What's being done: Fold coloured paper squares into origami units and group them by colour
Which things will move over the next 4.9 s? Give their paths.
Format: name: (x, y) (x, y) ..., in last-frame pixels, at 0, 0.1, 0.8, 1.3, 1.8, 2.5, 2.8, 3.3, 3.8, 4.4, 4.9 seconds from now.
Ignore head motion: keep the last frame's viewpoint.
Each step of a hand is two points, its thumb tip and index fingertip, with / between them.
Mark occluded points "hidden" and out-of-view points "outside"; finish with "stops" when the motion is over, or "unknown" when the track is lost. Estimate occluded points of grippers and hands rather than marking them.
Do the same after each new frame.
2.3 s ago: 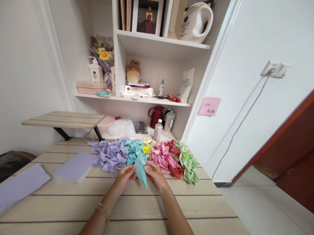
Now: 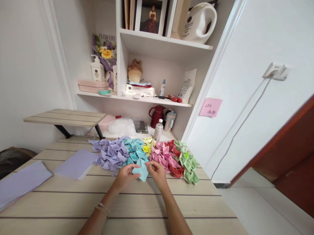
light blue origami paper: (141, 170) (141, 169) (140, 167) (137, 165) (140, 168) (139, 169) (139, 169) (139, 166) (141, 168) (140, 170) (138, 171)
left hand: (140, 175)/(139, 168) (141, 176)/(139, 166) (136, 168)/(136, 166) (137, 167)/(136, 159) (137, 170)/(138, 167) (136, 169)/(138, 165) (138, 172)/(139, 168) (138, 169)/(140, 163) (139, 170)/(139, 167) (138, 171)/(139, 170) (137, 169)/(137, 171)
right hand: (146, 167)/(145, 165) (144, 171)/(144, 164) (144, 170)/(143, 169) (142, 169)/(141, 163) (145, 168)/(142, 165) (141, 174)/(141, 166) (143, 171)/(140, 168) (143, 171)/(140, 163) (146, 169)/(143, 167) (141, 170)/(140, 167) (142, 170)/(141, 169)

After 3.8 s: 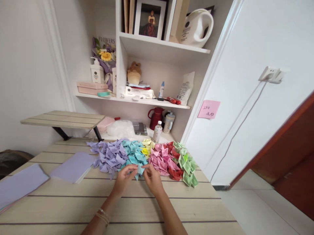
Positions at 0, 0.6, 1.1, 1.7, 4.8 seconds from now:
light blue origami paper: (140, 170) (138, 172) (137, 174) (135, 176) hidden
purple paper square: (21, 185) (21, 185) (21, 185) (21, 185) (130, 161)
right hand: (145, 172)/(142, 170) (140, 173)/(139, 169) (141, 173)/(139, 172) (140, 180)/(138, 181) (144, 171)/(138, 170)

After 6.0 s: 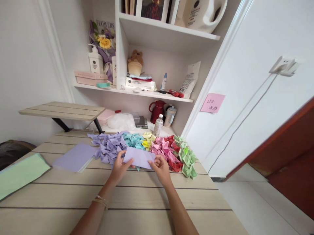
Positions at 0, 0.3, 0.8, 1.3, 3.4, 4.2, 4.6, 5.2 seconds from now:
left hand: (134, 160)/(129, 153) (133, 159)/(131, 155) (137, 162)/(137, 160) stops
right hand: (151, 162)/(154, 161) (149, 163)/(150, 162) (147, 164)/(150, 153) (146, 170)/(144, 164) unknown

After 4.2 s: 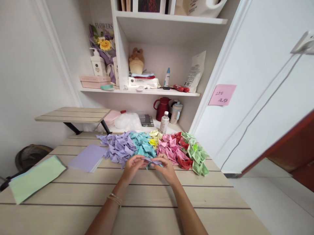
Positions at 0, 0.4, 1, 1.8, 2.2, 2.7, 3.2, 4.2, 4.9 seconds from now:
purple paper square: (151, 161) (151, 159) (149, 160) (150, 168) (151, 171) (151, 172) (151, 173) (157, 176) (153, 172)
left hand: (145, 162)/(145, 159) (145, 162)/(143, 162) (144, 161)/(144, 161) (146, 162)/(147, 163) (148, 162)/(149, 162) (148, 165)/(148, 165) (149, 165)/(148, 163) (156, 166)/(153, 168) (147, 177)/(147, 170)
right hand: (152, 166)/(152, 161) (156, 162)/(156, 163) (154, 164)/(154, 155) (152, 168)/(151, 162) (156, 168)/(151, 164) (158, 169)/(152, 166) (157, 174)/(153, 170) (160, 172)/(157, 170) (157, 173)/(157, 172)

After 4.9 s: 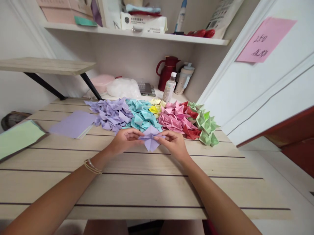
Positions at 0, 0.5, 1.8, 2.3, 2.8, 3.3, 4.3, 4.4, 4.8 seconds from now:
purple paper square: (151, 138) (150, 140) (144, 135) (150, 139) (149, 140) (150, 139) (151, 138) (151, 138) (148, 141)
left hand: (143, 144)/(143, 136) (142, 136)/(144, 136) (144, 138)/(144, 133) (144, 143)/(150, 133) (144, 138)/(145, 139) (147, 146)/(147, 137) (148, 144)/(148, 140) (147, 143)/(147, 139) (147, 142)/(146, 139)
right hand: (156, 139)/(157, 138) (157, 137)/(159, 134) (151, 145)/(149, 136) (156, 141)/(151, 131) (156, 139)/(153, 139) (153, 142)/(152, 135) (157, 141)/(153, 137) (157, 141)/(155, 138) (153, 143)/(152, 136)

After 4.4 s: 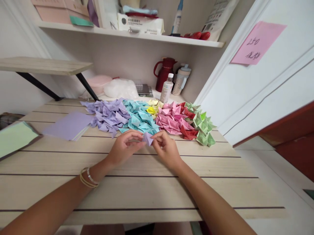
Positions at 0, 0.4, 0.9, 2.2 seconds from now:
purple paper square: (148, 139) (144, 142) (143, 146) (143, 143)
left hand: (144, 145)/(143, 140) (143, 143)/(143, 141) (143, 144)/(145, 147) (143, 143)/(140, 139)
right hand: (154, 142)/(151, 139) (149, 144)/(148, 138) (149, 146)/(146, 146) (146, 148)/(147, 139)

